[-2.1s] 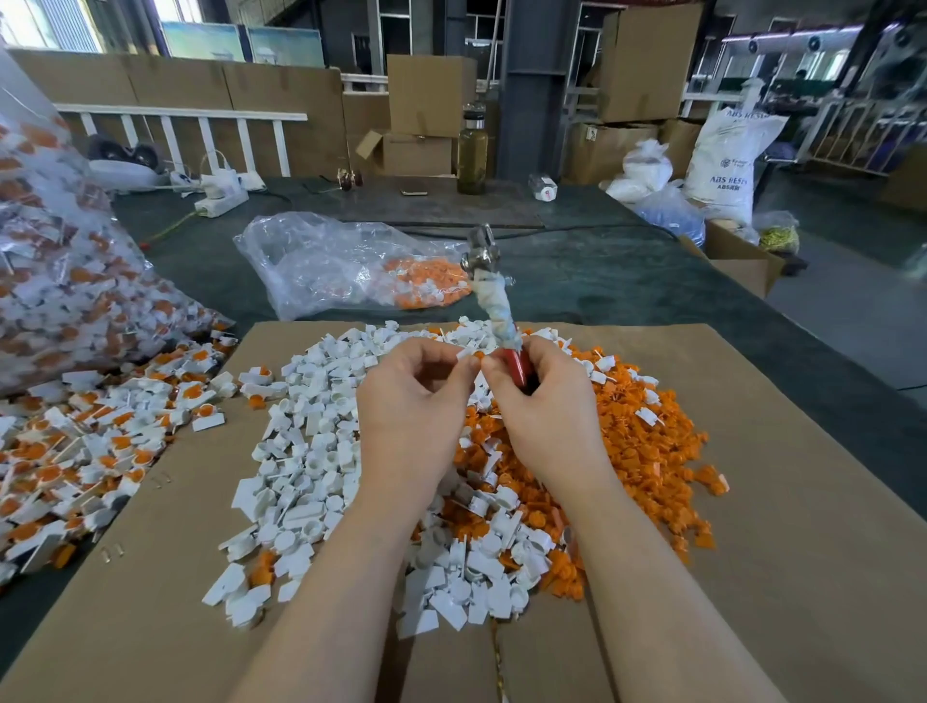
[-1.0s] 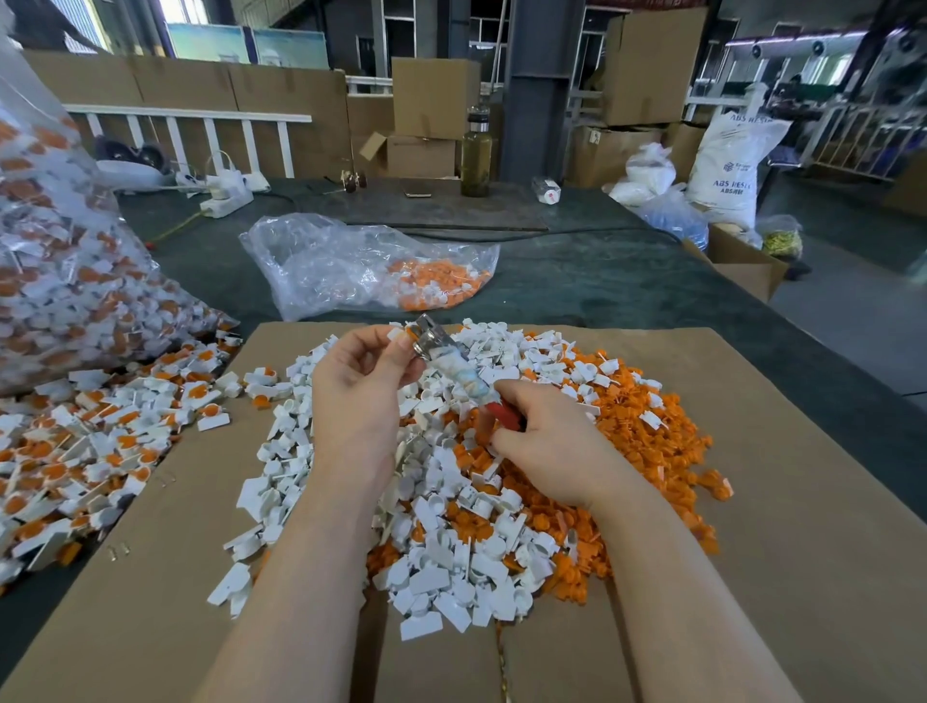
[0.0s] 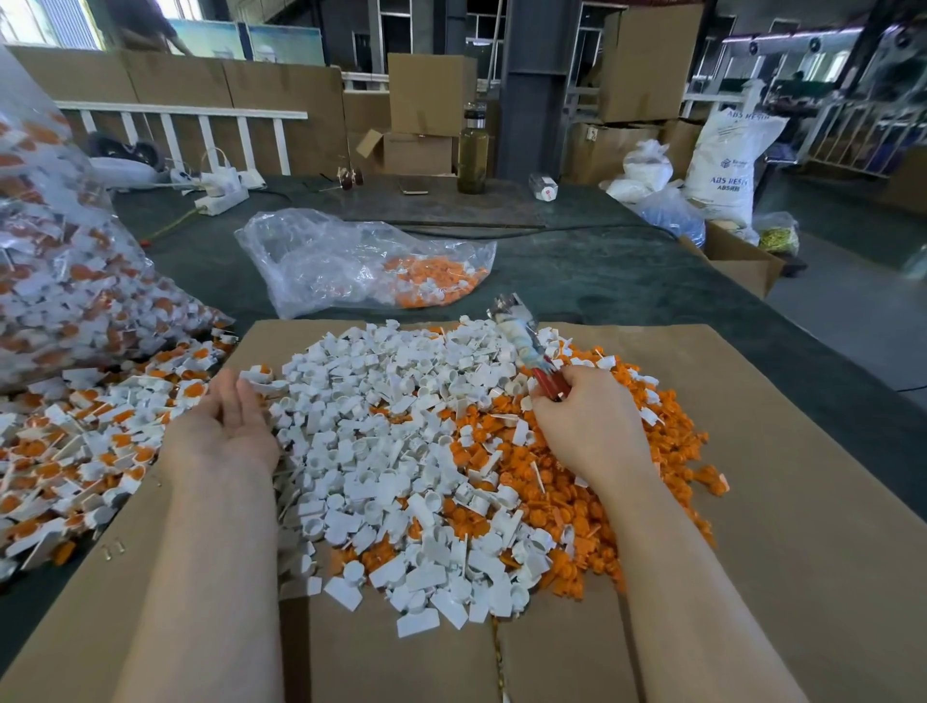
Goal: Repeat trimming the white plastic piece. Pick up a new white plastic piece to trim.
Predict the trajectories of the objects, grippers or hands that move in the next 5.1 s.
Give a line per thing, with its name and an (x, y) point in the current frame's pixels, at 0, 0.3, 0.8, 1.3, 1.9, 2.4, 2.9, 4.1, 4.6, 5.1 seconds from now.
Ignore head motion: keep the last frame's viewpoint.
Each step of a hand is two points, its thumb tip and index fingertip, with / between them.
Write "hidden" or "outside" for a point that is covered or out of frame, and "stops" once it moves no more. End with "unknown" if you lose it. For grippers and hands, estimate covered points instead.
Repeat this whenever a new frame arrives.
red-handled pliers wrapped in tape: (527, 348) (498, 359) (466, 385) (496, 342) (501, 313) (511, 307) (509, 309) (500, 313) stops
small white plastic piece: hidden hidden hidden hidden (440, 362) (453, 364) (460, 363) (479, 368) (473, 364) (464, 359)
left hand: (209, 405)/(215, 392) (279, 347)/(275, 343) (429, 403)/(427, 388) (414, 402)/(419, 395) (437, 366)/(442, 357) (449, 359)/(464, 363) (453, 362)/(460, 367) (485, 368)/(488, 364) (478, 365)/(480, 367) (469, 361)/(460, 363)
right hand: (532, 382)/(541, 404) (507, 391)/(516, 412) (478, 409)/(495, 406) (487, 383)/(500, 401) (483, 365)/(489, 353) (492, 359)/(495, 357) (491, 358)/(497, 352) (486, 366)/(502, 338) (490, 366)/(499, 342) (490, 363)/(494, 345)

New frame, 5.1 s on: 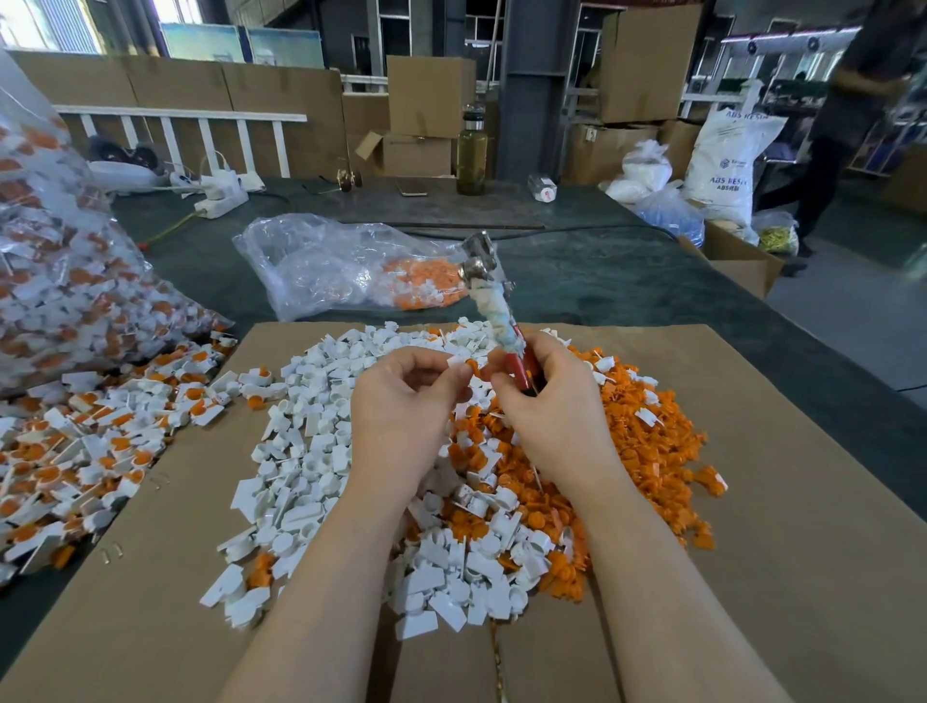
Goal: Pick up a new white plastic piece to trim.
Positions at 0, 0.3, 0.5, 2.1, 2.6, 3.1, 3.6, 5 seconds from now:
red-handled pliers wrapped in tape: (500, 313) (495, 316) (481, 325) (462, 376) (512, 335) (484, 364) (452, 393) (516, 307)
small white plastic piece: (462, 361) (459, 361) (458, 365) (398, 338) hidden hidden hidden hidden
small orange plastic piece: (472, 365) (470, 364) (470, 369) (409, 337) hidden hidden hidden hidden
left hand: (466, 362)/(457, 365) (462, 364)/(453, 366) (465, 366)/(455, 369) (405, 345)/(406, 344) unknown
right hand: (488, 364)/(492, 347) (480, 366)/(487, 356) (474, 372)/(480, 356) (483, 424)/(487, 431) (515, 381)/(522, 396) (490, 396)/(506, 415) (462, 421)/(480, 418) (485, 356)/(490, 355)

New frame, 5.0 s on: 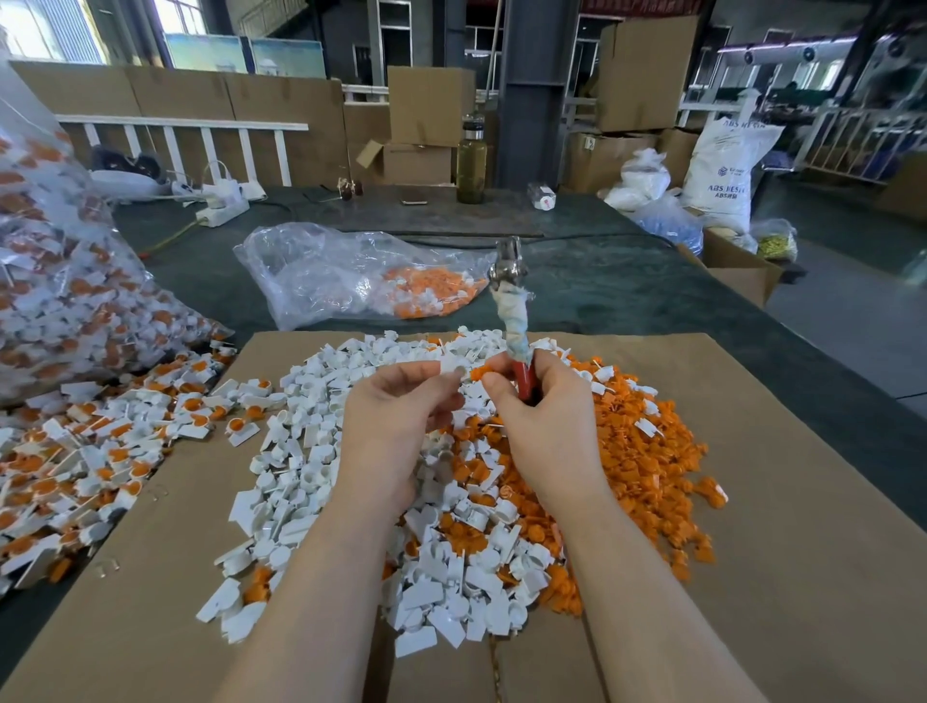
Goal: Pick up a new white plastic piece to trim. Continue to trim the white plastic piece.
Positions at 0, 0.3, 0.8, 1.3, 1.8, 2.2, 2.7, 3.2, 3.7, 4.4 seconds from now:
red-handled pliers wrapped in tape: (514, 319) (499, 323) (500, 322) (499, 324) (496, 325) (488, 330) (498, 337) (474, 382) (460, 385) (496, 350)
small white plastic piece: (450, 368) (464, 375) (467, 373) (470, 372) (471, 373) (463, 375) (436, 360) (403, 348) (392, 345) (244, 374)
small orange plastic piece: (479, 373) (475, 368) (480, 367) (481, 369) (484, 371) (479, 375) (449, 361) (418, 346) (405, 343) hidden
left hand: (459, 374)/(447, 372) (467, 379)/(461, 380) (474, 378)/(465, 379) (480, 377)/(473, 380) (480, 381)/(475, 384) (472, 374)/(461, 383) (445, 363)/(437, 371) (411, 350)/(410, 357) (401, 349)/(405, 354) (252, 377)/(261, 373)
right hand: (484, 368)/(489, 368) (478, 365)/(496, 368) (478, 365)/(500, 385) (477, 369)/(497, 380) (478, 371)/(495, 379) (479, 380)/(483, 381) (484, 409)/(479, 395) (469, 449)/(476, 435) (478, 448)/(473, 448) (503, 403)/(505, 413)

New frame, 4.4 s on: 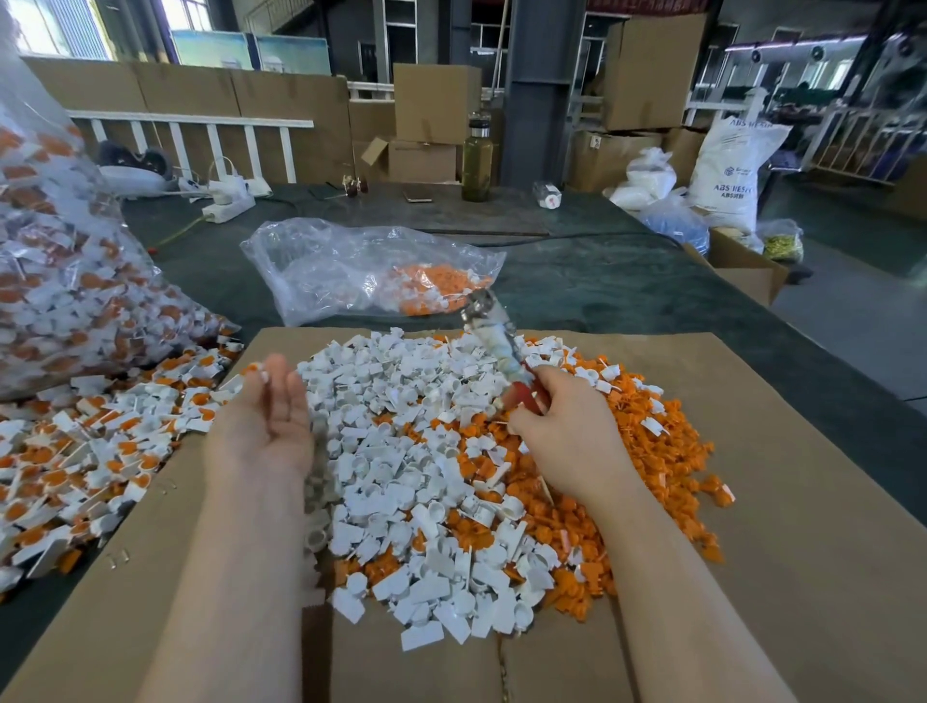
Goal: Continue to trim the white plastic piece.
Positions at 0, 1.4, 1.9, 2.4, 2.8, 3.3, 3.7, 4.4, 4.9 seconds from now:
red-handled pliers wrapped in tape: (504, 348) (477, 397) (491, 378) (505, 358) (505, 338) (512, 323) (508, 325) (507, 326) (494, 330)
small white plastic piece: hidden hidden (402, 399) (414, 378) (422, 351) (456, 370) (469, 370) (479, 373) (469, 371)
small orange plastic piece: hidden hidden hidden hidden (504, 380) (486, 373) stops
left hand: (261, 372)/(270, 368) (415, 402)/(399, 404) (427, 406)/(409, 380) (418, 372)/(415, 369) (420, 343)/(423, 348) (465, 365)/(464, 354) (479, 377)/(467, 370) (491, 379)/(487, 370) (482, 369)/(472, 369)
right hand: (511, 401)/(513, 410) (495, 425)/(507, 425) (501, 406)/(519, 413) (504, 389)/(522, 411) (498, 378)/(505, 391) (492, 366)/(498, 370) (489, 365)/(507, 377) (490, 368)/(503, 377) (485, 379)/(488, 372)

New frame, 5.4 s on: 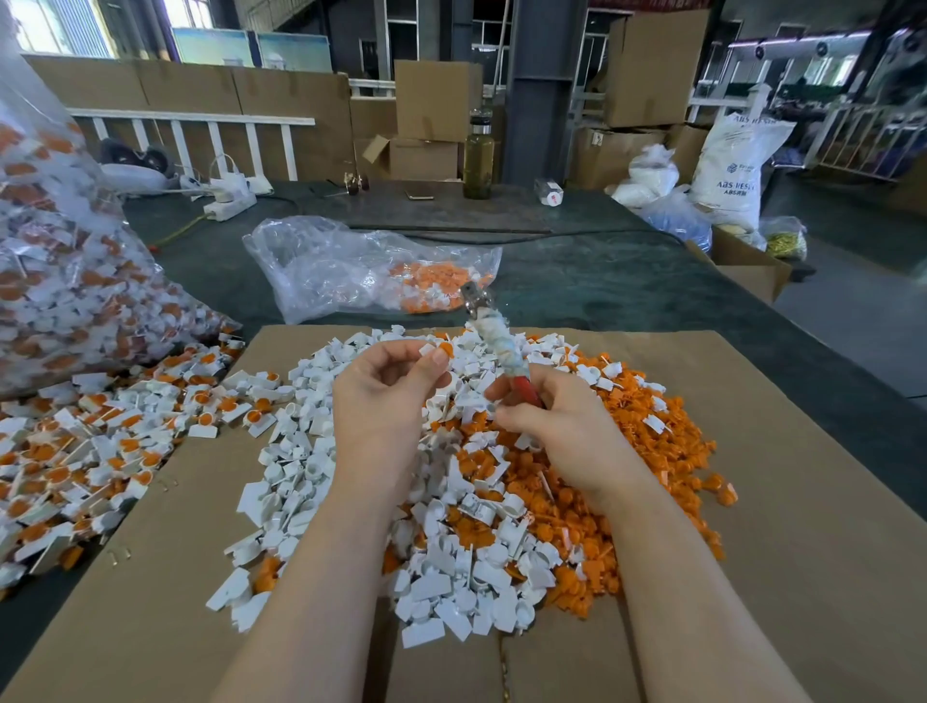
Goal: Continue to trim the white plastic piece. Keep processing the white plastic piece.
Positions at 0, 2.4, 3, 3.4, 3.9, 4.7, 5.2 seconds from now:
red-handled pliers wrapped in tape: (498, 341) (503, 385) (489, 406) (485, 389) (514, 346) (520, 322) (521, 316)
small white plastic piece: hidden hidden hidden hidden (414, 391) (460, 364) (454, 370)
left hand: (440, 351)/(435, 349) (259, 353)/(249, 350) (414, 406)/(409, 388) (423, 409)/(415, 405) (417, 387)/(417, 375) (465, 374)/(463, 358) (476, 375)/(468, 356)
right hand: (491, 409)/(484, 395) (513, 425)/(530, 437) (494, 434)/(519, 430) (490, 413)/(522, 415) (490, 386)/(516, 402) (485, 370)/(496, 363) (495, 363)/(504, 342)

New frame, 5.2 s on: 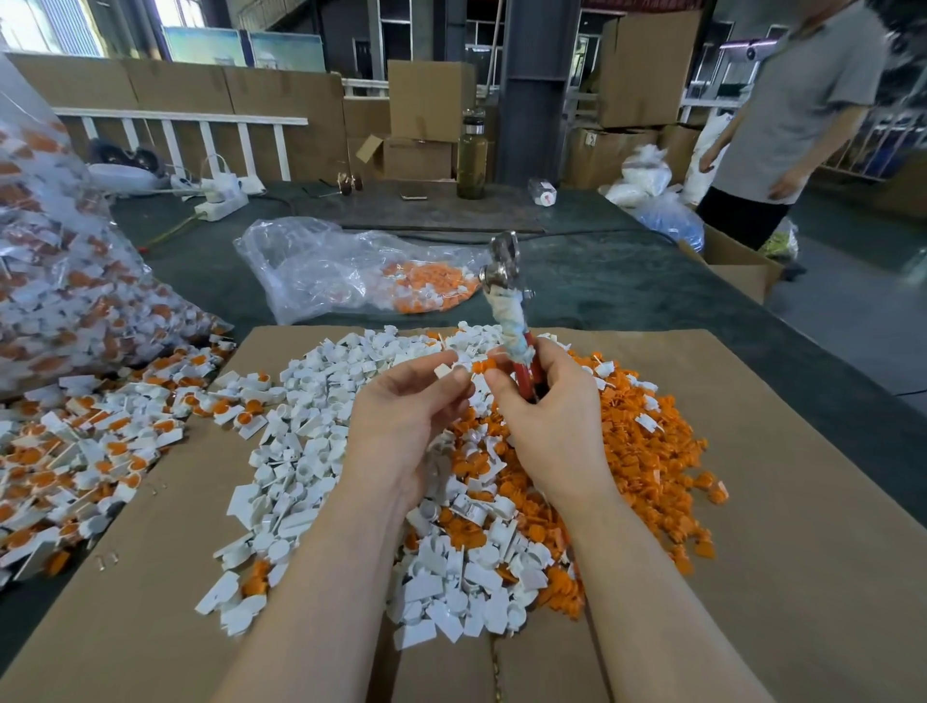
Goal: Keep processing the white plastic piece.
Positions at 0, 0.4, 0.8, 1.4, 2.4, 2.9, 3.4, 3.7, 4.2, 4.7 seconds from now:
red-handled pliers wrapped in tape: (511, 316) (511, 318) (514, 317) (505, 318) (508, 317) (496, 320) (498, 319) (499, 336) (472, 379) (458, 382)
small white plastic piece: (445, 371) (465, 367) (474, 363) (479, 364) (454, 359) (457, 358) (460, 359) (427, 347) (400, 339) (394, 343)
small orange plastic piece: (481, 367) (484, 367) (490, 365) (492, 364) (470, 361) (472, 361) (475, 360) (441, 347) (414, 339) (407, 341)
left hand: (467, 375)/(459, 356) (476, 378)/(472, 354) (483, 371)/(477, 354) (490, 370)/(485, 354) (464, 363)/(458, 354) (466, 362)/(461, 354) (467, 363)/(463, 353) (436, 355)/(429, 348) (415, 345)/(407, 338) (406, 349)/(400, 343)
right hand: (486, 364)/(494, 342) (489, 367)/(494, 352) (494, 363)/(504, 354) (490, 367)/(496, 358) (489, 368)/(489, 359) (475, 359)/(484, 374) (477, 360)/(484, 378) (481, 392)/(483, 389) (468, 441)/(489, 431) (476, 434)/(478, 440)

